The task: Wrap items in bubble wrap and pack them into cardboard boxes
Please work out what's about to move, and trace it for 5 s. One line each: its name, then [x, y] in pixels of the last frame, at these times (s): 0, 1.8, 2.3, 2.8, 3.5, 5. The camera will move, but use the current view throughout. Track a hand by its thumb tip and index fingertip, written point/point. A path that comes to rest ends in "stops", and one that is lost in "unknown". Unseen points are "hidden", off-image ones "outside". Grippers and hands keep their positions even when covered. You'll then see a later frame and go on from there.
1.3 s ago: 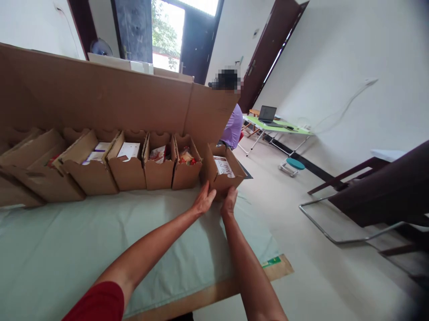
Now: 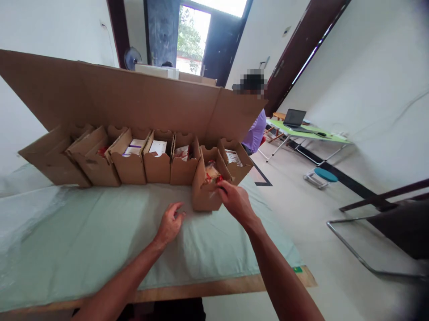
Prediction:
cardboard box with red and yellow snack bag: [210, 179] [188, 179] [185, 183] stops
bubble wrap sheet: hidden outside outside outside [88, 267] [174, 250]
left hand: [183, 212]/[185, 205] [162, 184]/[162, 174] [15, 226]/[12, 217] outside [86, 205]/[92, 213] [65, 217]/[68, 210]
right hand: [218, 189]/[215, 189] [196, 192]/[205, 184] unknown

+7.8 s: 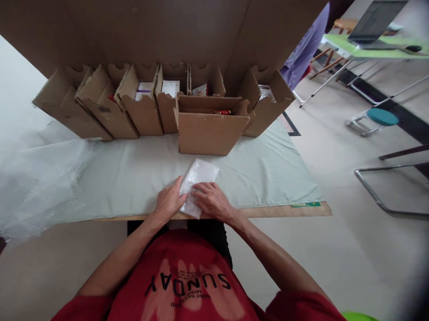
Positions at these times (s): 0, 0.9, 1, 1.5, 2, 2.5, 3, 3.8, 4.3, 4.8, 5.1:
bubble wrap sheet: [198, 185] [197, 184] [198, 184] [188, 183] [190, 190] [194, 180] [197, 181] [199, 183] [199, 182] [200, 178] [200, 178]
left hand: [184, 194]/[181, 177] [178, 208]/[187, 190] [181, 206]/[190, 199] [158, 180]/[164, 168] [190, 211]/[196, 210] [192, 179]/[200, 168] [191, 183]/[193, 170] [173, 204]/[172, 185] [177, 208]/[183, 198] [178, 183]/[178, 188] [178, 177]/[177, 182]
right hand: [196, 198]/[190, 193] [202, 198]/[199, 201] [202, 199]/[200, 202] [213, 181]/[203, 170] [210, 178]/[211, 184] [198, 177]/[189, 167] [214, 171]/[210, 163] [227, 194]/[225, 183] [224, 203]/[217, 200] [225, 188]/[225, 189] [223, 183]/[223, 184]

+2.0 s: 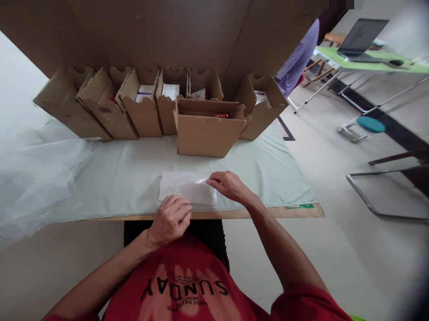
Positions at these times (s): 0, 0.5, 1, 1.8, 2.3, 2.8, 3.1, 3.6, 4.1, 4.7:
bubble wrap sheet: [188, 190] [192, 180] [195, 181] [196, 184] [197, 182] [198, 178] [198, 179] [199, 180] [198, 184] [200, 184]
left hand: [188, 211]/[194, 210] [190, 179]/[198, 169] [189, 184]/[191, 171] [171, 204]/[170, 186] [174, 208]/[181, 198] [177, 183]/[176, 188] [176, 178]/[175, 183] [178, 177]/[176, 182] [177, 175]/[176, 178] [195, 191]/[197, 188]
right hand: [208, 178]/[209, 184] [196, 177]/[187, 167] [211, 172]/[208, 164] [224, 195]/[223, 184] [221, 203]/[214, 201] [222, 189]/[222, 190] [220, 183]/[221, 185] [223, 183]/[223, 186] [220, 178]/[221, 178] [219, 180]/[223, 177]

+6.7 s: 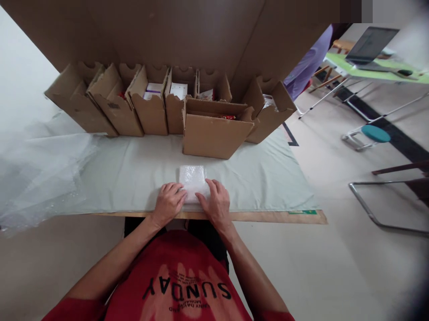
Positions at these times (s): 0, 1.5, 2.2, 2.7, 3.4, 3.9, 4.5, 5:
bubble wrap sheet: [192, 185] [193, 192] [254, 131] [267, 94] [228, 132] [227, 136] [231, 129] [232, 135]
left hand: [184, 195]/[187, 193] [187, 195]/[187, 183] [203, 123]/[208, 111] [199, 141]/[208, 138] [201, 131]/[206, 132] [202, 130]/[207, 131] [183, 140]/[177, 129] [187, 129]/[193, 129]
right hand: [199, 192]/[204, 181] [202, 194]/[199, 189] [251, 133]/[250, 130] [260, 106]/[263, 93] [237, 125]/[231, 127] [236, 134]/[228, 135] [269, 136]/[267, 140] [233, 147]/[231, 140]

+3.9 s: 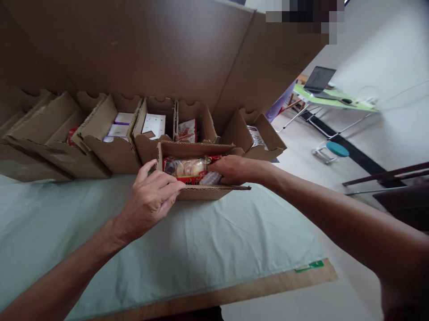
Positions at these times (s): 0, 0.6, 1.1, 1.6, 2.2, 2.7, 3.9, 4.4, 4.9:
cardboard box with red and yellow snack bag: [198, 173] [199, 173] [200, 177] [187, 236] [142, 262] [148, 283] [207, 224] [238, 189] [235, 170]
bubble wrap sheet: [210, 178] [214, 172] [216, 178] [214, 229] hidden hidden [221, 199] [235, 169] [232, 154]
left hand: [176, 187]/[184, 187] [153, 195]/[146, 176] [158, 178]/[168, 171] [110, 244]/[134, 218] [61, 282]/[104, 242] [59, 308]/[100, 260] [180, 263]/[175, 234] [210, 225]/[209, 200] [209, 204]/[206, 181]
right hand: [221, 177]/[212, 176] [260, 186]/[258, 188] [219, 201]/[215, 185] [214, 268]/[215, 241] [205, 293]/[201, 248] [204, 301]/[202, 250] [221, 262]/[218, 230] [246, 222]/[242, 205] [230, 198]/[239, 182]

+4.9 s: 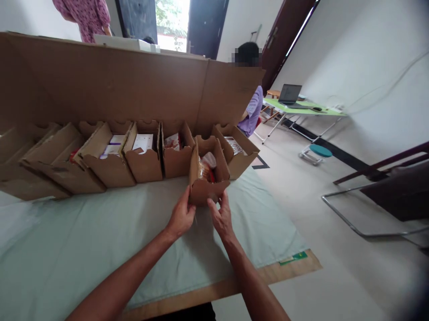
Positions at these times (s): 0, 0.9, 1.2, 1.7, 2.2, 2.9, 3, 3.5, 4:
cardboard box with red and yellow snack bag: [208, 172] [204, 155] [204, 155] [207, 152] [199, 150] stops
bubble wrap sheet: [209, 160] [204, 143] stops
cardboard box with red and white packet: [178, 150] [176, 149] [176, 151] [175, 153] [175, 153] [178, 182] [187, 203] [198, 228] [178, 187]
left hand: [192, 206]/[189, 185] [173, 160]/[172, 140] [167, 159]/[171, 148] [198, 188]/[194, 176] [184, 200]/[185, 185] [135, 256]/[141, 240] [128, 250]/[129, 232] [153, 254]/[150, 222] [148, 226]/[140, 205]
right hand: [208, 197]/[216, 183] [234, 168]/[238, 160] [232, 167]/[235, 162] [235, 164]/[235, 155] [245, 161]/[245, 156] [194, 197]/[191, 200] [213, 232]/[207, 235] [214, 286]/[218, 251] [195, 217]/[197, 207]

